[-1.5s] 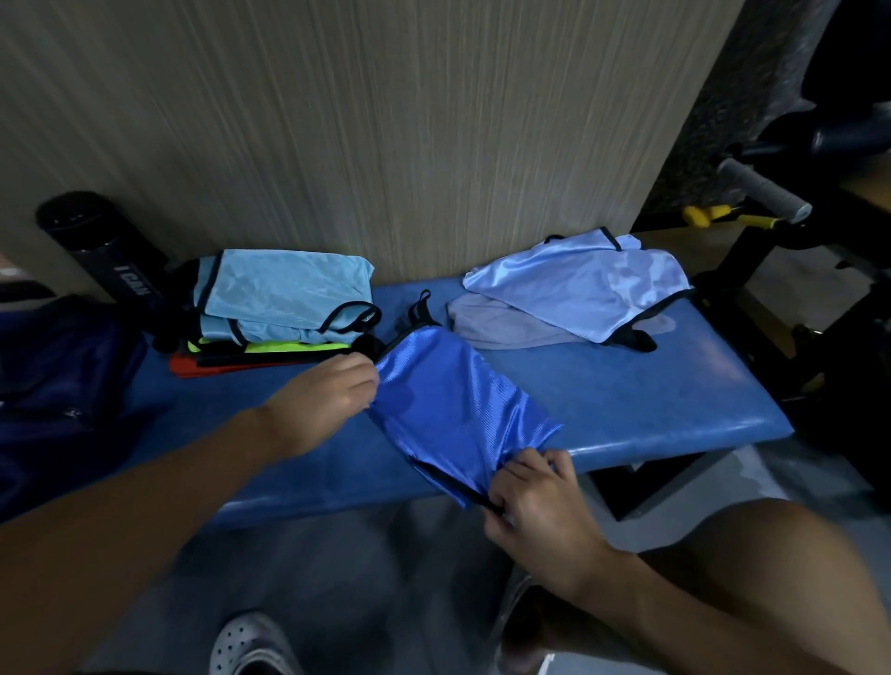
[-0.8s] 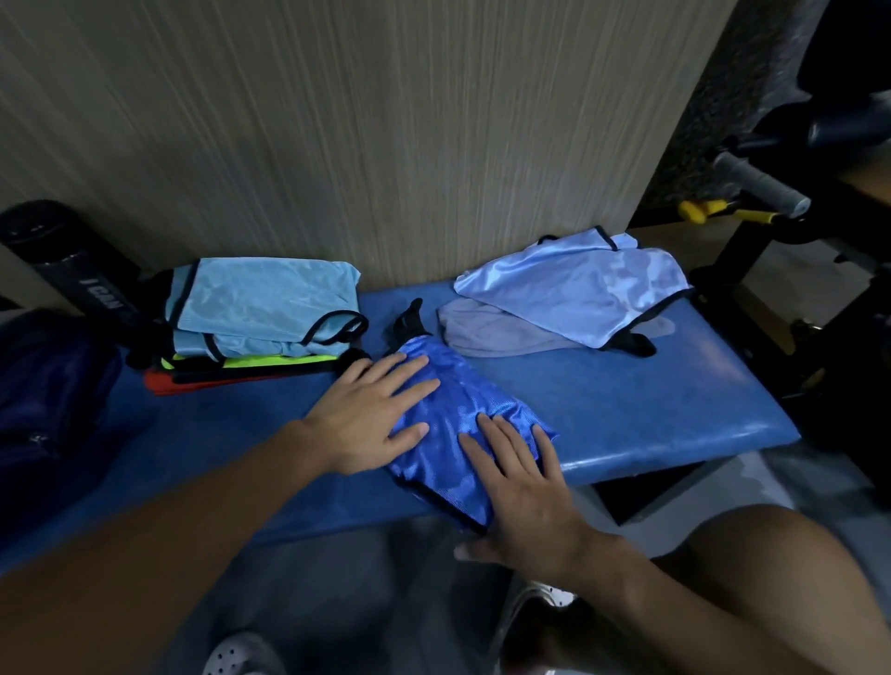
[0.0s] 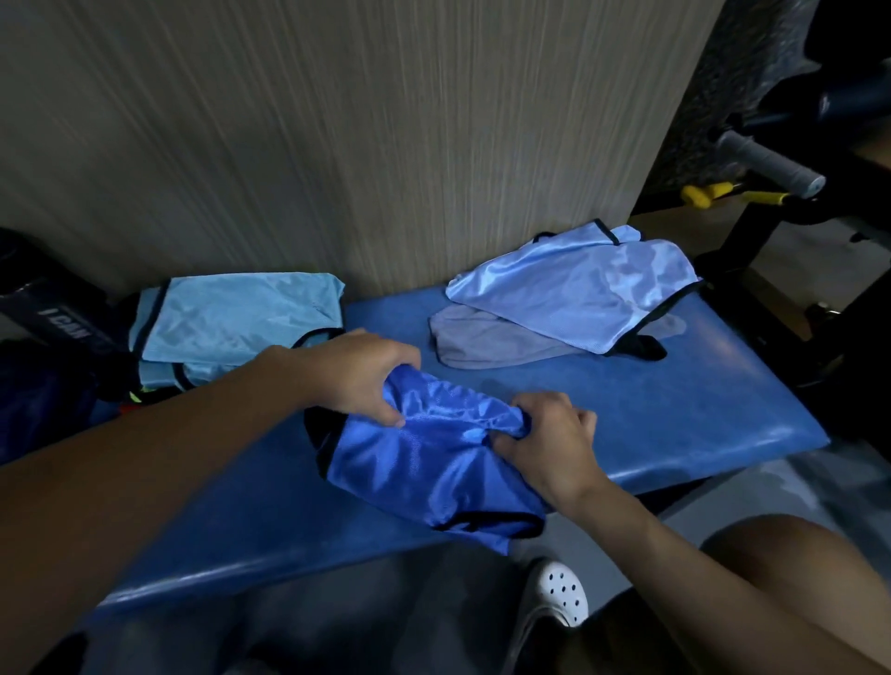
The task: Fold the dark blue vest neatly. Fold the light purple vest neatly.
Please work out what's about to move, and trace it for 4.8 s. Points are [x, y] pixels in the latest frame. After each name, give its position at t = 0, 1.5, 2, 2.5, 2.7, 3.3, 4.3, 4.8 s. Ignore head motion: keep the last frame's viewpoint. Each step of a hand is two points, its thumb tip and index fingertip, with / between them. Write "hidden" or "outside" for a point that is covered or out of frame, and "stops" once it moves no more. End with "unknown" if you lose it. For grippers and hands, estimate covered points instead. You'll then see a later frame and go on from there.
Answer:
dark blue satin vest: [432, 452] [221, 316] [227, 325] [229, 331] [232, 321] [213, 323] stops
light purple vest with black trim: [574, 288] [574, 288] [574, 288] [574, 288] [574, 288] [569, 290] [527, 276] [456, 410]
left hand: [407, 423]/[412, 381] [218, 332]/[229, 289] [202, 319]/[214, 282] [203, 336]/[206, 284] [205, 298]/[223, 268] [498, 306]/[500, 292] [511, 106]/[514, 122] [373, 293]/[383, 289]
right hand: [486, 431]/[509, 435] [227, 281]/[246, 252] [232, 342]/[238, 298] [266, 341]/[265, 300] [277, 328]/[276, 284] [588, 358]/[577, 345] [669, 112]/[681, 134] [543, 253]/[549, 273]

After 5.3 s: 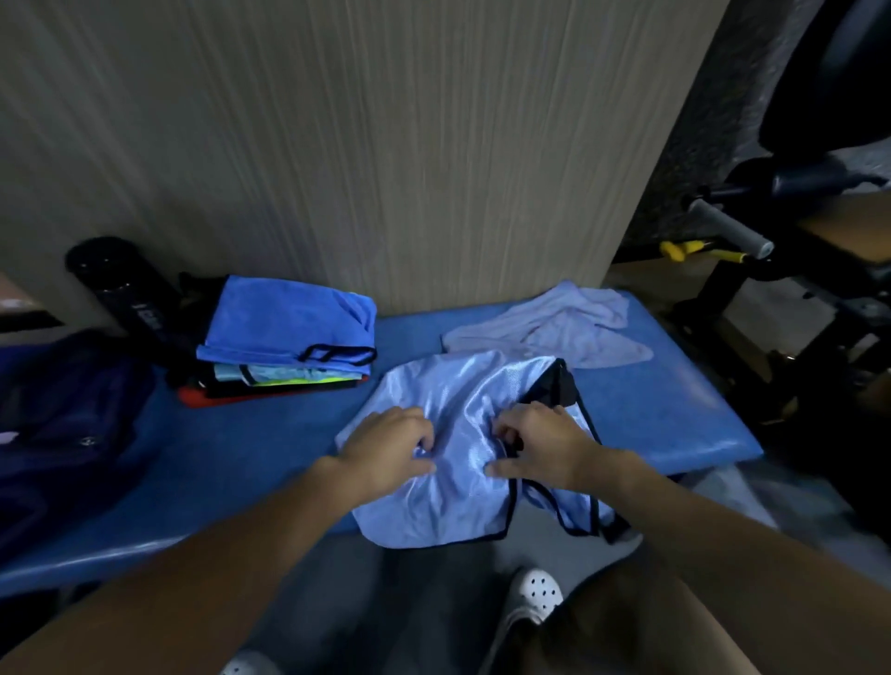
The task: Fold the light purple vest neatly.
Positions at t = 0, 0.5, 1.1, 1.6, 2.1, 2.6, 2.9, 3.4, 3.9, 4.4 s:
light purple vest with black trim: [466, 445] [481, 419] [441, 414] [397, 453] [440, 441] [427, 445] [384, 464] [397, 447] [388, 473] [440, 440]
left hand: [439, 465]/[431, 446] [436, 302]/[436, 310] [400, 332]/[387, 317] [448, 164]/[431, 219] [409, 259]/[402, 248] [358, 129]/[360, 194] [398, 152]/[396, 178] [363, 148]/[355, 193] [374, 217]/[346, 180] [356, 233]/[343, 254]
right hand: [486, 466]/[511, 452] [460, 347]/[484, 321] [501, 213]/[523, 245] [464, 264]/[467, 212] [510, 125]/[534, 211] [488, 107]/[485, 140] [441, 185]/[435, 193] [381, 256]/[430, 170] [431, 145]/[455, 172] [523, 141]/[533, 130]

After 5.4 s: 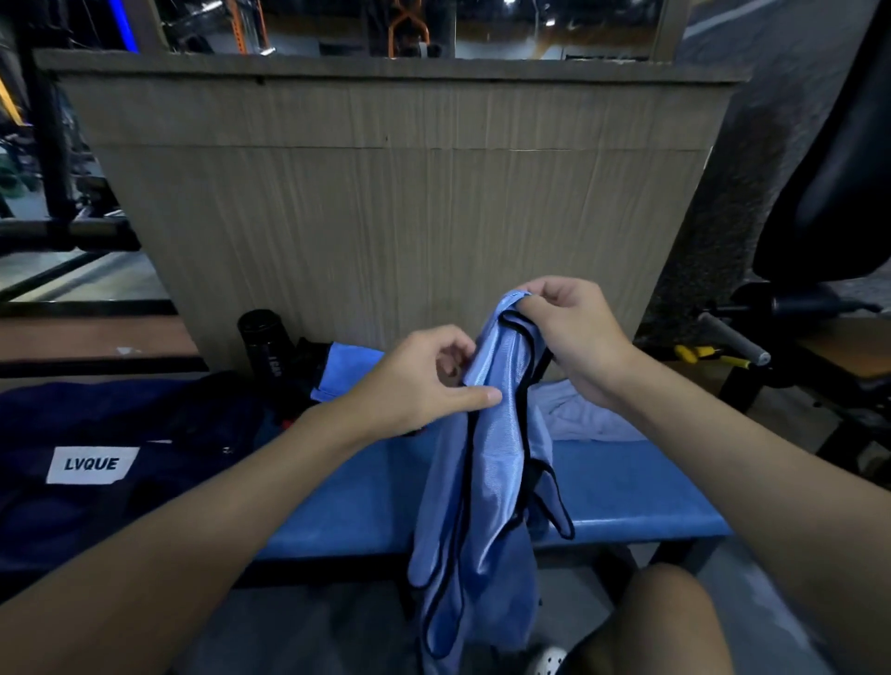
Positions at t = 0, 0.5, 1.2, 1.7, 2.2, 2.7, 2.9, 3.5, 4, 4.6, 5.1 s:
light purple vest with black trim: [490, 466] [501, 460] [473, 471] [493, 464] [470, 473] [506, 478] [557, 505] [597, 515] [558, 485] [562, 491] [551, 484]
left hand: [499, 397]/[479, 369] [481, 289]/[475, 304] [497, 348]/[478, 310] [464, 294]/[463, 307] [464, 275]/[470, 286] [490, 306]/[512, 313] [558, 336]/[559, 319] [610, 317]/[620, 318] [591, 354]/[583, 331] [567, 321]/[558, 300] [564, 380]/[555, 381]
right hand: [517, 301]/[505, 308] [527, 304]/[532, 299] [499, 308]/[504, 324] [549, 311]/[555, 321] [483, 350]/[495, 343] [570, 302]/[557, 307] [638, 311]/[627, 313] [632, 364]/[648, 356] [620, 309]/[609, 328] [575, 346]/[581, 338] [602, 313]/[613, 321]

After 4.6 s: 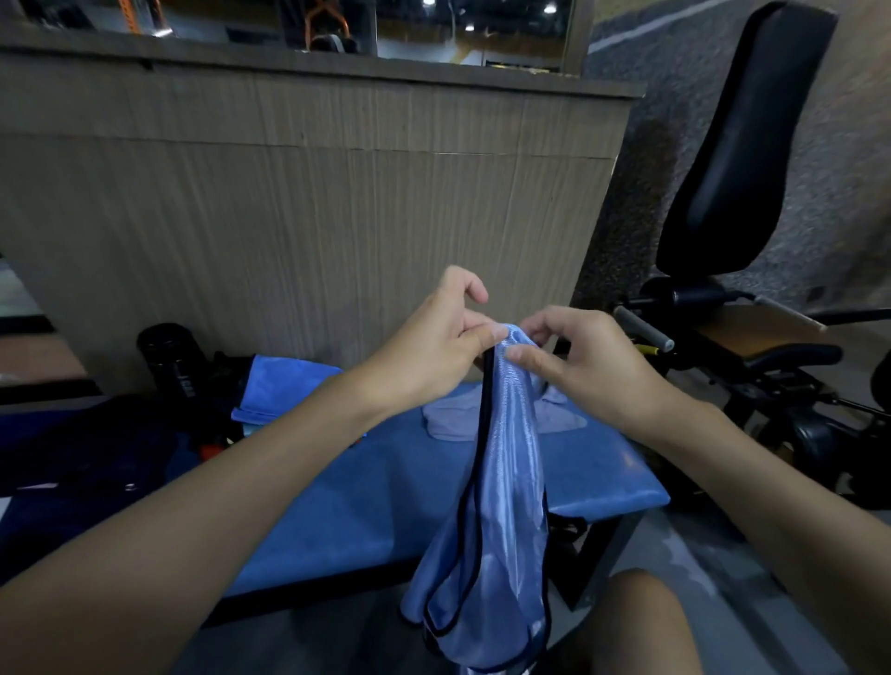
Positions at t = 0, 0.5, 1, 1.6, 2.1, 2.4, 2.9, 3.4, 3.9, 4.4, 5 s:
light purple vest with black trim: [498, 494] [488, 488] [488, 489] [483, 482] [463, 497] [476, 489] [483, 486] [467, 506] [481, 509] [488, 500] [496, 495]
left hand: [495, 325]/[484, 305] [495, 383]/[487, 384] [494, 396]/[498, 400] [411, 427]/[428, 432] [451, 385]/[468, 394] [402, 419]/[415, 417] [434, 374]/[444, 375] [406, 383]/[425, 369] [435, 383]/[465, 371] [444, 393]/[434, 363] [472, 365]/[473, 371]
right hand: [503, 350]/[509, 341] [527, 316]/[538, 323] [501, 337]/[554, 346] [563, 290]/[588, 304] [475, 408]/[503, 418] [501, 373]/[525, 386] [496, 391]/[497, 350] [486, 396]/[507, 407] [476, 374]/[500, 402] [493, 351]/[508, 376] [494, 367]/[493, 359]

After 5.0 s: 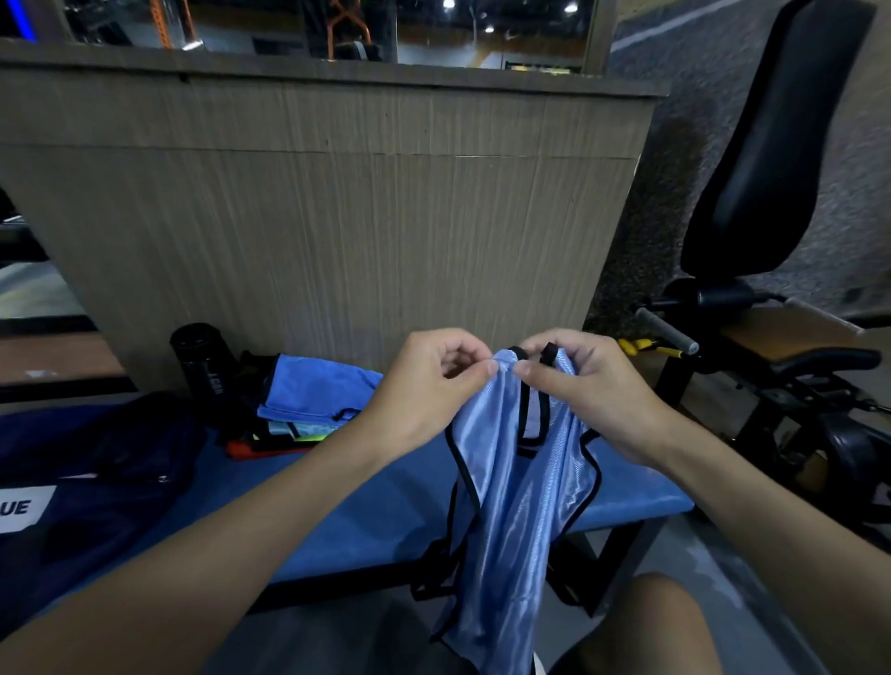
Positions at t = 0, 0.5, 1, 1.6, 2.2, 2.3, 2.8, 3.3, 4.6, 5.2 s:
light purple vest with black trim: [515, 494] [519, 495] [509, 486] [506, 488] [505, 493] [498, 493] [468, 499] [477, 492] [458, 506] [490, 504]
left hand: [492, 365]/[493, 371] [472, 391]/[469, 395] [470, 356]/[471, 357] [471, 345]/[466, 362] [461, 347]/[465, 339] [455, 349]/[466, 344] [515, 408]/[501, 369] [459, 370]/[484, 363] [467, 368]/[458, 332] [474, 385]/[485, 395]
right hand: [514, 367]/[513, 359] [526, 349]/[530, 358] [546, 342]/[550, 356] [540, 348]/[551, 359] [540, 358]/[544, 348] [541, 373]/[539, 351] [525, 360]/[508, 337] [512, 366]/[518, 382] [489, 371]/[501, 384] [475, 374]/[496, 374]

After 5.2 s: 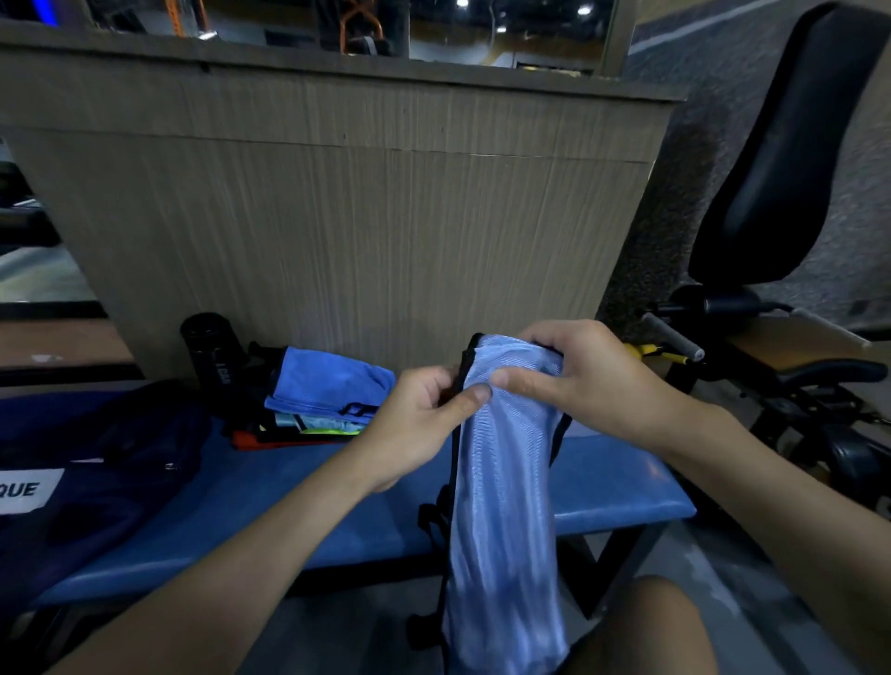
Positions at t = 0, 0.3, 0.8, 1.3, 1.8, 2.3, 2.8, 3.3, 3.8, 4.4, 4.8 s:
light purple vest with black trim: [501, 501] [464, 507] [462, 467] [443, 419] [501, 449] [480, 465] [470, 449] [443, 470] [452, 446] stops
left hand: [487, 383]/[498, 393] [481, 402]/[496, 403] [418, 419]/[409, 429] [467, 331]/[458, 332] [513, 392]/[515, 389] [502, 413]/[509, 417] [313, 476]/[324, 472] [319, 488]/[312, 484] [336, 475]/[329, 485] [357, 468]/[354, 466] [359, 491]/[363, 469]
right hand: [490, 372]/[510, 373] [501, 341]/[521, 353] [572, 307]/[594, 333] [614, 323]/[617, 349] [601, 396]/[607, 403] [574, 412]/[589, 399] [398, 454]/[394, 456] [364, 478]/[352, 462] [425, 488]/[425, 490] [392, 463]/[383, 429] [394, 453]/[396, 456]

